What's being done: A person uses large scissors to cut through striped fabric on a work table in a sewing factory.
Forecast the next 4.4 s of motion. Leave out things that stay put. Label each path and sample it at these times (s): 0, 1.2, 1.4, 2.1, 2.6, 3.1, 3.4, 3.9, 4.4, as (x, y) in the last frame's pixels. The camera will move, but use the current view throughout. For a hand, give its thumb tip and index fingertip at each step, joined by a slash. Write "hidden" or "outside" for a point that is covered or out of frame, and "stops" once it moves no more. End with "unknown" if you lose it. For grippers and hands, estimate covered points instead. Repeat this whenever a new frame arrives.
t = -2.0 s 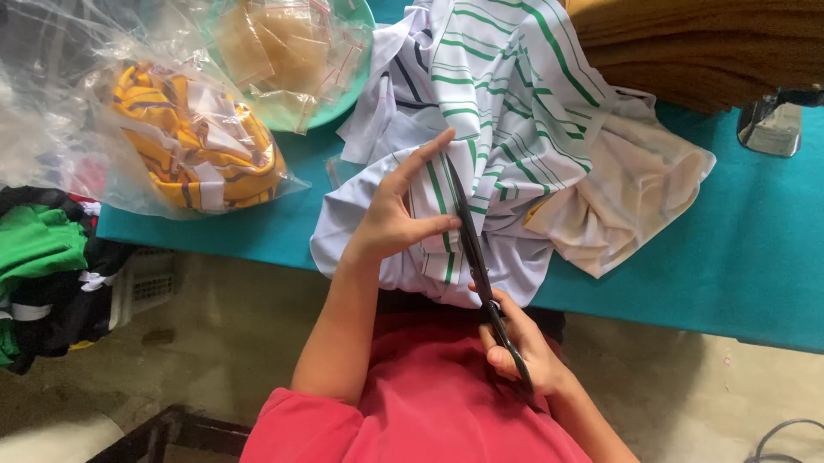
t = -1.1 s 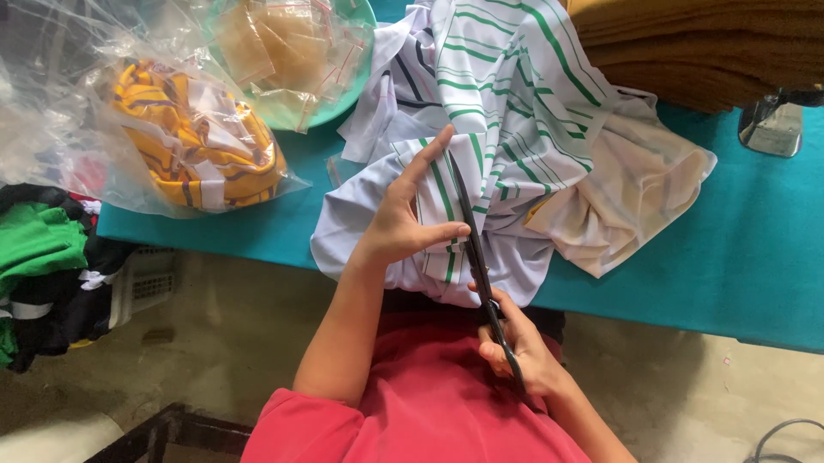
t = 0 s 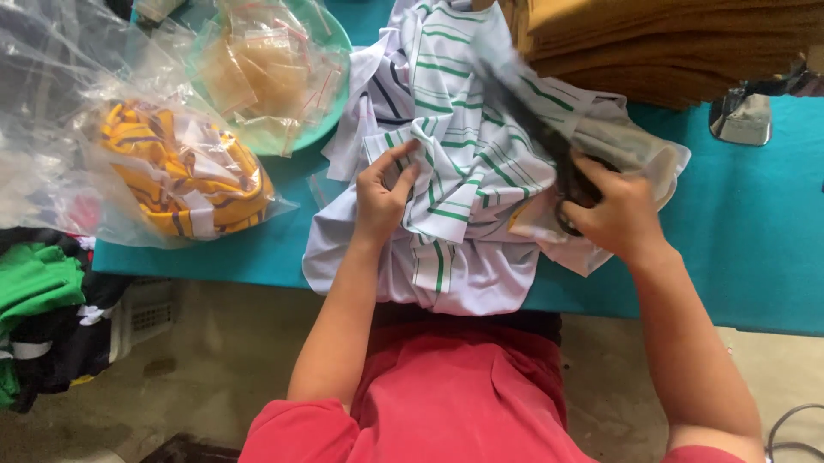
white fabric with green stripes: (474, 144) (475, 143) (476, 148) (479, 151) (505, 152) (505, 152) (502, 154) (511, 152) (511, 152)
left hand: (416, 166)/(417, 141) (423, 170)/(425, 148) (422, 169)/(425, 147) (447, 216)/(445, 186) (523, 239)/(502, 184) (519, 251)/(529, 223) (494, 192)/(514, 194) (554, 275)/(558, 227) (519, 251)/(539, 197)
right hand: (562, 196)/(569, 155) (485, 223)/(480, 188) (503, 237)/(524, 199) (541, 236)/(515, 232) (464, 268)/(457, 226) (465, 300)/(475, 266) (534, 251)/(523, 240) (482, 318)/(471, 298) (446, 276)/(444, 260)

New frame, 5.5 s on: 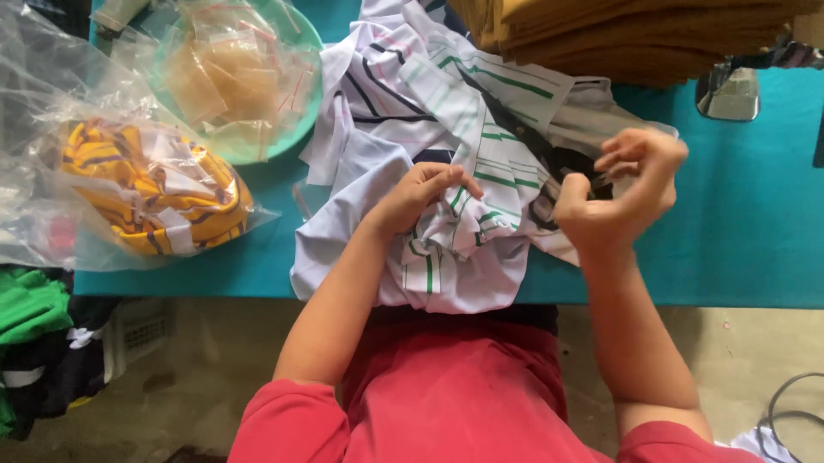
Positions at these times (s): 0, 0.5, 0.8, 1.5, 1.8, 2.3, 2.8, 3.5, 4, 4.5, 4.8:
large black scissors: (533, 143) (533, 143) (533, 143) (533, 143) (533, 143) (535, 148) (530, 144) (530, 143) (591, 155) (508, 134) (577, 117)
white fabric with green stripes: (487, 159) (487, 158) (486, 159) (484, 159) (482, 161) (464, 168) (439, 163) (437, 160) (442, 160) (442, 162) (454, 154)
left hand: (462, 169)/(479, 198) (458, 172)/(473, 194) (460, 168)/(476, 190) (462, 175)/(478, 197) (462, 176)/(476, 198) (382, 182)/(377, 132) (330, 222)/(349, 211) (329, 220)/(348, 207) (304, 201)/(294, 180) (314, 226)/(314, 203) (320, 216)/(330, 193)
right hand: (595, 183)/(617, 156) (569, 185)/(549, 150) (547, 190)/(538, 150) (646, 189)/(688, 157) (611, 205)/(629, 157) (537, 187)/(537, 155) (534, 181)/(550, 139) (536, 183)/(549, 142) (595, 187)/(599, 152) (505, 158)/(513, 152) (566, 135)/(579, 139)

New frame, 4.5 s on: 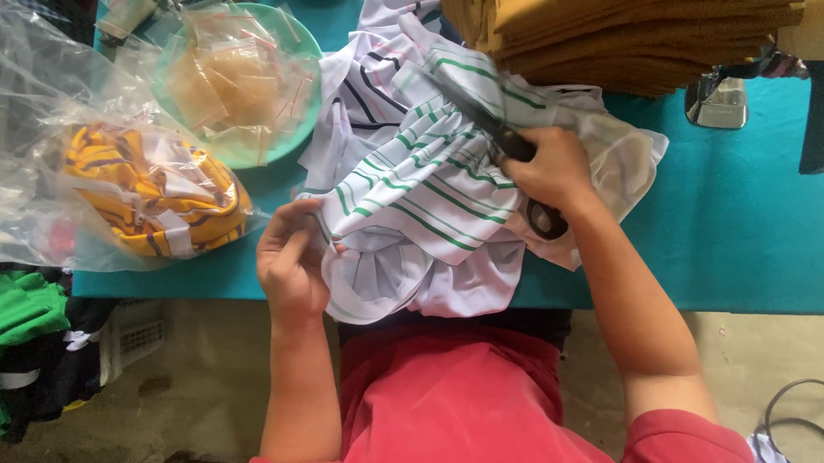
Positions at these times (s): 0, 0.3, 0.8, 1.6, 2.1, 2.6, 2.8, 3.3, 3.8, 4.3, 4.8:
large black scissors: (505, 136) (572, 119) (723, 130) (425, 199) (419, 202) (414, 203) (438, 211) (576, 129) (668, 116) (630, 154) (628, 93)
white fabric with green stripes: (440, 163) (452, 156) (550, 128) (541, 131) (538, 132) (539, 133) (539, 132) (529, 131) (536, 136) (533, 144) (525, 132)
left hand: (314, 226)/(315, 203) (320, 216)/(331, 193) (435, 139)/(466, 128) (395, 113)/(419, 153) (390, 107)/(408, 152) (381, 108)/(402, 148) (391, 112)/(421, 155) (428, 144)/(440, 122) (446, 156)/(470, 148) (428, 148)/(440, 149) (448, 205)/(466, 188)
right hand: (503, 160)/(511, 155) (562, 138)/(574, 142) (690, 151)/(738, 115) (426, 214)/(413, 210) (506, 251)/(491, 213) (449, 272)/(428, 221) (453, 268)/(434, 236) (590, 193)/(609, 148) (620, 192)/(679, 145) (566, 231)/(626, 191) (611, 154)/(649, 115)

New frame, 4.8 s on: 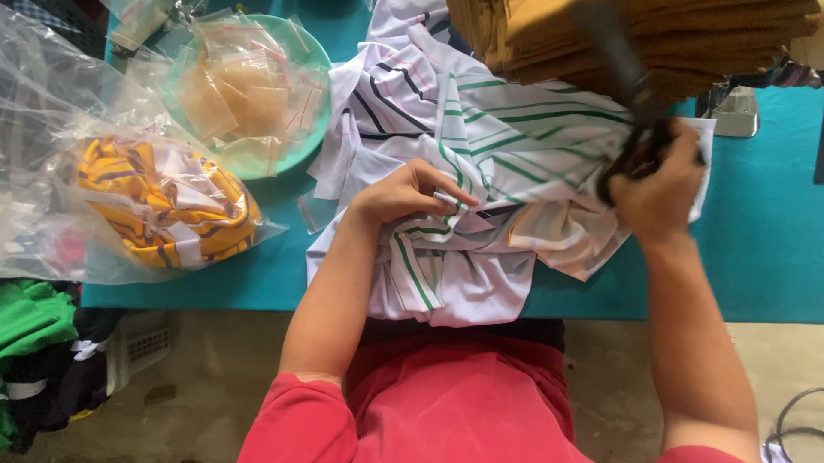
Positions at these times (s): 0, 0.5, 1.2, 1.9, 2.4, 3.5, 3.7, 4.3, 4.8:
large black scissors: (640, 103) (615, 175) (507, 198) (499, 213) (519, 254) (494, 277) (488, 270) (476, 245) (475, 246)
white fabric with green stripes: (536, 141) (555, 146) (555, 159) (553, 161) stops
left hand: (458, 215)/(477, 198) (442, 155)/(447, 121) (450, 174)/(461, 160) (433, 145)/(440, 117) (453, 141)/(450, 103) (452, 155)/(455, 111) (454, 168)/(454, 114) (466, 188)/(455, 95) (467, 194)/(455, 97)
right hand: (621, 162)/(660, 124) (575, 238)/(605, 188) (504, 264)/(494, 218) (492, 279)/(490, 224) (532, 335)/(508, 264) (523, 354)/(489, 296) (511, 347)/(479, 288) (477, 322)/(467, 262) (466, 309)/(464, 261)

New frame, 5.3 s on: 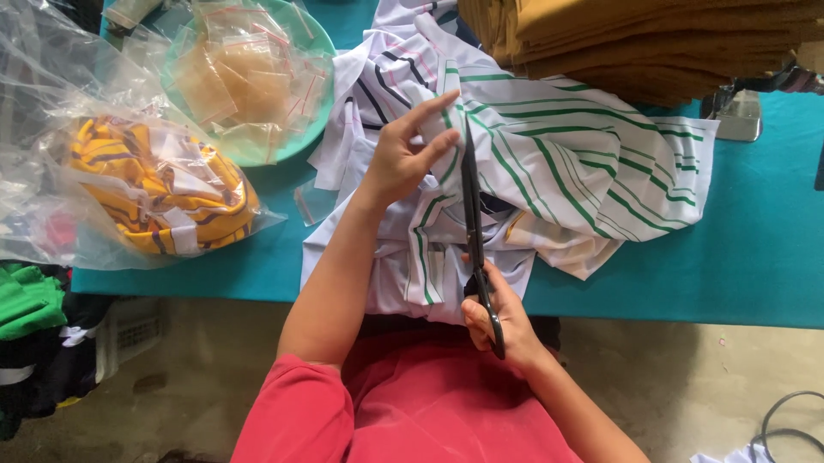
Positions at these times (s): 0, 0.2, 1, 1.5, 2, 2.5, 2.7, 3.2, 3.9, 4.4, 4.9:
left hand: (453, 139)/(450, 94) (447, 123)/(453, 100) (463, 157)/(449, 84) (454, 140)/(456, 90) (452, 141)/(449, 89) (465, 167)/(456, 90) (467, 167)/(453, 82) (463, 160)/(454, 92) (469, 171)/(460, 93) (458, 143)/(459, 96) (464, 167)/(460, 94)

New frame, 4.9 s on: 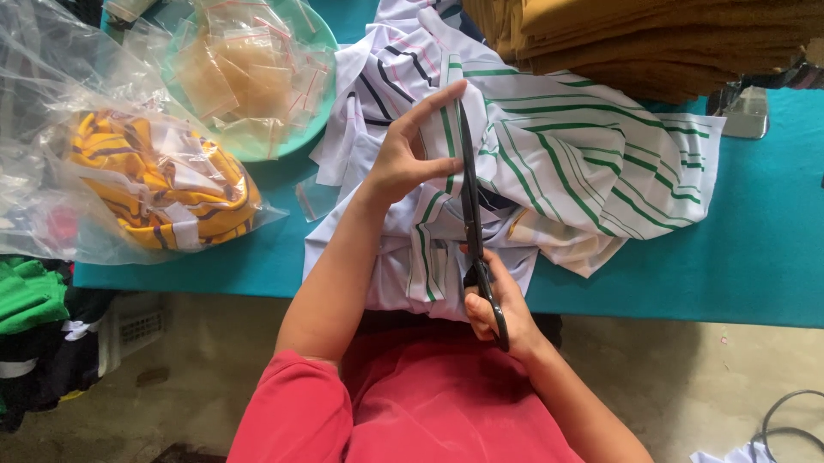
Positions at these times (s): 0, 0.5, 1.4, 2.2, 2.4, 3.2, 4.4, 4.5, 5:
left hand: (466, 164)/(462, 90) (469, 172)/(464, 90) (453, 136)/(457, 91) (462, 148)/(450, 78) (449, 118)/(454, 115) (414, 111)/(410, 67) (457, 126)/(458, 120) (459, 126)/(459, 122) (451, 123)/(453, 120)

